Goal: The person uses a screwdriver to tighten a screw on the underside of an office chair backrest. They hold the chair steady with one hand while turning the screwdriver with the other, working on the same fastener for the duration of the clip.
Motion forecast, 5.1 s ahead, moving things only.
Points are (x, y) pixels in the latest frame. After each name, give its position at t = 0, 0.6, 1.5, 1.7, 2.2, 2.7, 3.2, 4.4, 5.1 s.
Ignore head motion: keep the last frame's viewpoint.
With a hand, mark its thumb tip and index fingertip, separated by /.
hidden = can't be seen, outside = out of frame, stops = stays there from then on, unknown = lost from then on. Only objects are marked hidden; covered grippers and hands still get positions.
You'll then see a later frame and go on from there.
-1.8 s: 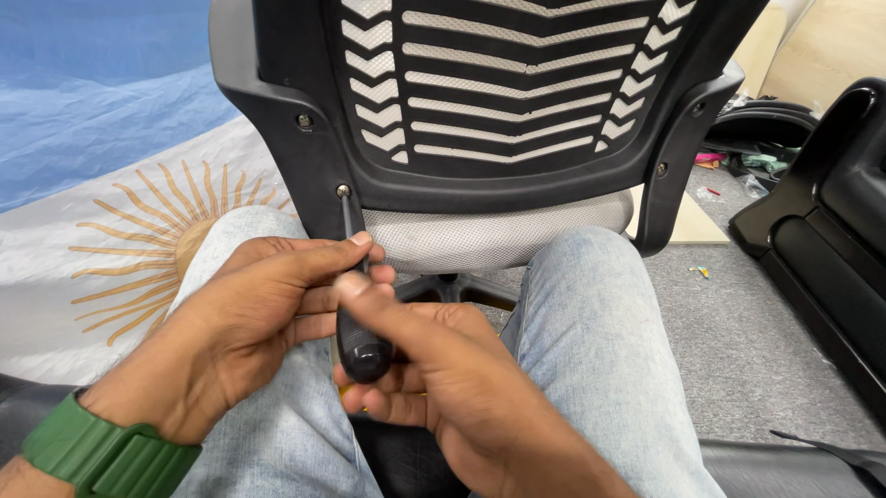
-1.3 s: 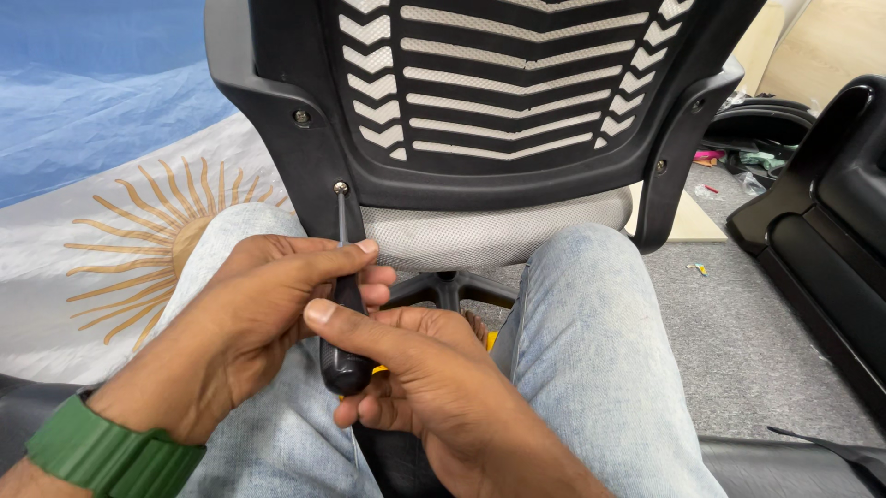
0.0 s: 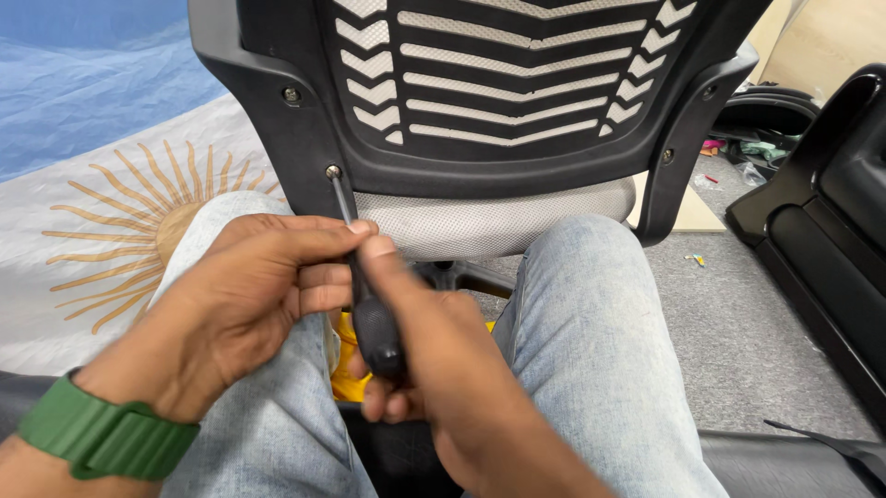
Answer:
black-handled screwdriver: (368, 293) (372, 283) (363, 269) (347, 286) (349, 289) (376, 287) (374, 283) (370, 295) (371, 295)
left hand: (356, 223)/(371, 236) (367, 206)/(400, 224) (355, 217)/(367, 233) (350, 199)/(374, 212) (350, 196)/(367, 210) (358, 199)/(369, 213) (363, 195)/(369, 209) (358, 223)/(374, 241) (361, 233)/(383, 275)
right hand: (377, 245)/(358, 346) (391, 244)/(326, 315) (332, 284)/(359, 319) (380, 266)/(311, 328) (377, 275)/(305, 327) (384, 229)/(328, 308) (367, 222)/(315, 297) (344, 238)/(340, 309) (352, 269)/(381, 337)

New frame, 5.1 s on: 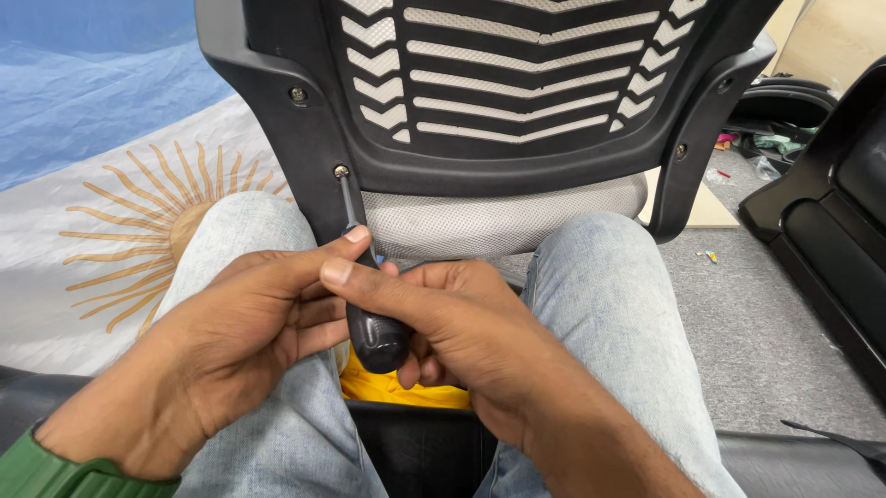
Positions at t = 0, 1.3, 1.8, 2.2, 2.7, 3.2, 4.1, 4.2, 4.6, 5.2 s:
black-handled screwdriver: (368, 293) (361, 287) (346, 282) (341, 284) (349, 287) (350, 279) (340, 271) stops
silver screw: (341, 172) (333, 184) (329, 188) (319, 183) (320, 188) (315, 174) (316, 168) (316, 164) (317, 172) (315, 175)
left hand: (357, 231)/(380, 273) (364, 227)/(388, 272) (345, 218)/(380, 278) (328, 199)/(336, 255) (345, 221)/(363, 259) (352, 216)/(356, 253) (333, 221)/(365, 254) (333, 220)/(365, 261) (329, 219)/(357, 251) (333, 221)/(363, 249)
right hand: (348, 267)/(379, 336) (339, 267)/(353, 327) (351, 272)/(331, 312) (336, 286)/(334, 335) (342, 273)/(353, 329) (393, 280)/(324, 318) (348, 273)/(311, 284) (339, 269)/(314, 296) (366, 266)/(311, 294) (365, 268)/(311, 282)

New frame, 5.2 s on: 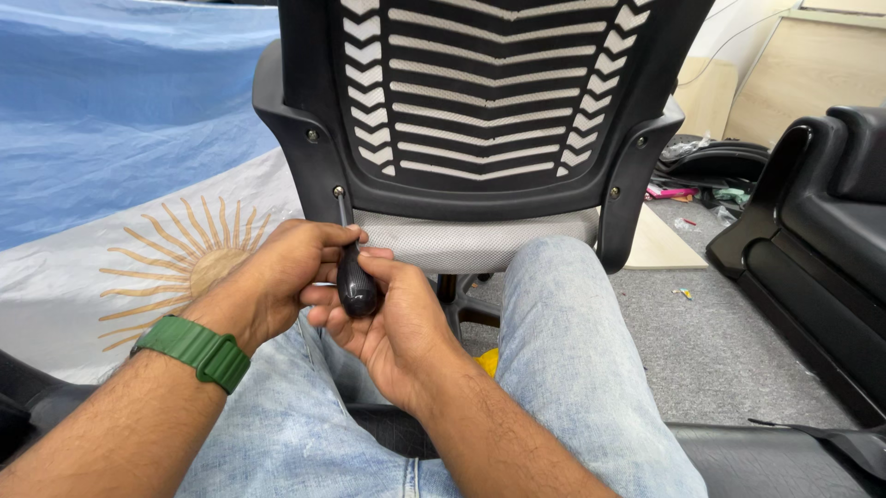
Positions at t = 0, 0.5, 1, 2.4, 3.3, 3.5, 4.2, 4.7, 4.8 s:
black-handled screwdriver: (353, 267) (365, 259) (364, 239) (371, 232) (344, 218) (347, 214) (354, 228) stops
black mesh-back office chair: (467, 147) (475, 159) (467, 160) (465, 148) (471, 118) (471, 107) (464, 112) (466, 134) (467, 134)
left hand: (348, 229)/(370, 253) (300, 156)/(326, 182) (306, 144)/(333, 191) (308, 152)/(320, 188) (309, 161)/(306, 105) (311, 156)/(308, 94) (315, 159)/(310, 89) (314, 160)/(303, 96) (311, 160)/(301, 99)
right hand: (371, 256)/(332, 266) (351, 271)/(335, 277) (374, 250)/(352, 274) (379, 235)/(407, 265) (344, 199)/(336, 229) (346, 196)/(337, 225) (358, 207)/(338, 226) (347, 205)/(337, 233) (345, 206)/(335, 236)

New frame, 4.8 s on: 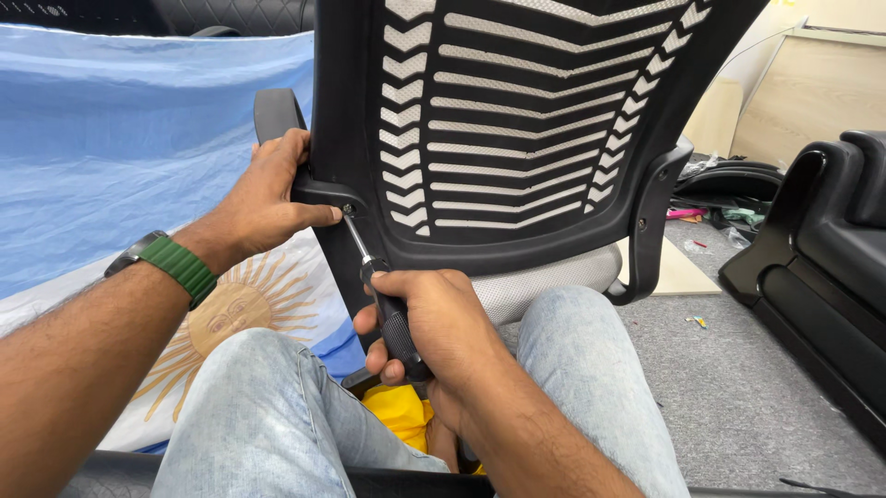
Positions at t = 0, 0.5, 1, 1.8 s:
right hand: (381, 276)/(370, 306) (396, 281)/(370, 299) (373, 296)/(385, 275) (403, 281)/(367, 302)

